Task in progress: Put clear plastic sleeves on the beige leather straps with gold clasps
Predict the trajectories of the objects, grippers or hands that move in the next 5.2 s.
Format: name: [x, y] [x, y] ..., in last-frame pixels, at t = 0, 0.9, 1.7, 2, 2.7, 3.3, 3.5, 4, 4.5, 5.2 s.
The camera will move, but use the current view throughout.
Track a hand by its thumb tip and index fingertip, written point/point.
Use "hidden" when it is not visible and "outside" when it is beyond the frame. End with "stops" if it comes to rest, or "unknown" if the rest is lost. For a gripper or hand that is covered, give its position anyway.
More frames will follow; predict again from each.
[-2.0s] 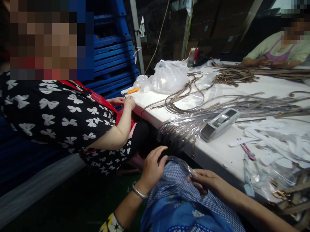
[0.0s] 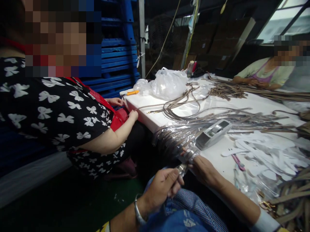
beige strap with gold clasps in clear sleeve: [187, 161] [188, 169] [205, 165] [208, 168] [223, 169] [225, 173] [230, 176] [237, 184] [234, 179] [226, 172]
left hand: [177, 169]/[183, 184] [175, 164]/[180, 161] [210, 175]/[210, 188] [200, 173]/[209, 182] [218, 176]/[219, 167] [216, 181]/[222, 174] [222, 184]/[226, 176] [234, 193]/[235, 188] [231, 186]/[230, 182] [226, 177]/[224, 172]
right hand: [189, 165]/[182, 153] [202, 178]/[191, 183] [206, 173]/[197, 162] [211, 182]/[201, 165] [223, 176]/[215, 159] [224, 185]/[216, 162] [229, 190]/[222, 166] [236, 199]/[223, 169] [231, 187]/[226, 172] [236, 176]/[220, 165]

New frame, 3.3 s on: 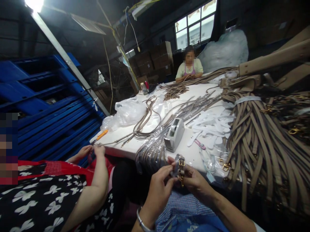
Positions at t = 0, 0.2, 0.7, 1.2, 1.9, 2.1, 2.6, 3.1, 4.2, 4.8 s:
beige strap with gold clasps in clear sleeve: [179, 167] [180, 168] [184, 172] [188, 167] [188, 161] [187, 159] [181, 148] [180, 146] [185, 146] [195, 151]
white paper strip: hidden hidden hidden hidden hidden hidden hidden [198, 127] [191, 157] hidden
left hand: [177, 178]/[180, 168] [179, 179]/[181, 168] [183, 182]/[187, 175] [186, 175]/[189, 170] [188, 167]/[189, 162] [188, 164]/[189, 160] [183, 153]/[183, 149] [179, 150]/[179, 148] [185, 151]/[184, 145] [194, 158]/[194, 153]
right hand: [178, 179]/[172, 161] [180, 181]/[173, 164] [183, 186]/[173, 165] [187, 176]/[182, 164] [193, 161]/[184, 158] [193, 155]/[182, 156] [200, 143]/[199, 146] [202, 126]/[203, 130] [194, 153]/[192, 156] [202, 150]/[198, 149]

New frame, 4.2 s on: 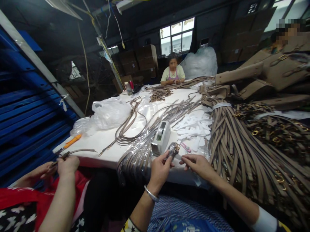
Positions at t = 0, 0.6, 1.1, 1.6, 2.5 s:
beige strap with gold clasps in clear sleeve: [173, 151] [183, 155] [190, 153] [176, 158] [178, 157]
white paper strip: [179, 162] hidden hidden [181, 175] hidden
left hand: [173, 156]/[172, 150] [182, 163]/[181, 158] unknown
right hand: [182, 158]/[179, 161] [189, 154]/[185, 154] outside/[298, 128] [179, 163]/[182, 165] [183, 159]/[180, 158]

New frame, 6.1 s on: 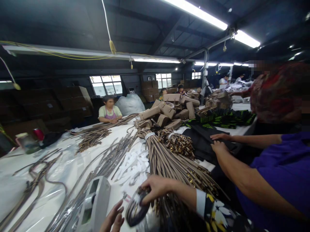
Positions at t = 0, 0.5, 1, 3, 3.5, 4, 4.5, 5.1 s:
right hand: [144, 202]/[141, 192] [168, 131]/[166, 131] [120, 189]/[120, 188] unknown

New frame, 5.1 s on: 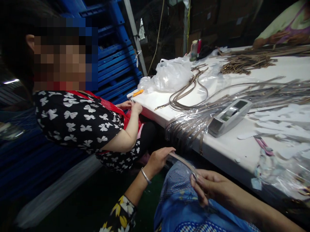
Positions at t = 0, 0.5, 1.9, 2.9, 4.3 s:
beige strap with gold clasps in clear sleeve: [184, 163] [197, 156] [192, 153] [194, 144] [187, 160]
left hand: [171, 156]/[176, 152] [193, 170]/[199, 180] [191, 168]/[195, 176] [189, 164]/[196, 163] [184, 164]/[184, 152]
right hand: [195, 175]/[193, 187] [200, 146]/[193, 140] [198, 144]/[192, 131] [204, 139]/[191, 132] [189, 155]/[186, 167]

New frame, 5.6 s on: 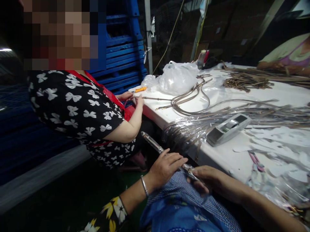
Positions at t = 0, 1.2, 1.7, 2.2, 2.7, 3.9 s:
beige strap with gold clasps in clear sleeve: [184, 168] [199, 156] [218, 157] [235, 164] [252, 177] [235, 143]
left hand: [178, 168]/[187, 159] [196, 162]/[199, 175] [209, 168]/[212, 158] [225, 171]/[232, 167] [246, 184]/[252, 182] [237, 151]/[231, 155]
right hand: [193, 171]/[191, 183] [201, 170]/[193, 163] [216, 165]/[208, 149] [232, 175]/[224, 154] [249, 187]/[239, 166] [305, 188]/[292, 171]

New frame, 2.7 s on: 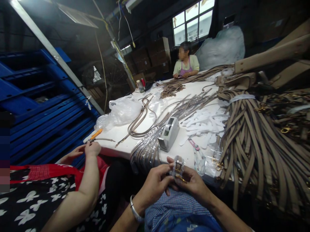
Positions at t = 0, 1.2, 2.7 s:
beige strap with gold clasps in clear sleeve: [178, 168] [164, 147] [172, 147]
left hand: [176, 177]/[181, 171] [164, 154]/[167, 157] [174, 152]/[176, 152]
right hand: [176, 180]/[170, 164] [210, 149]/[200, 143] [194, 157]/[192, 155]

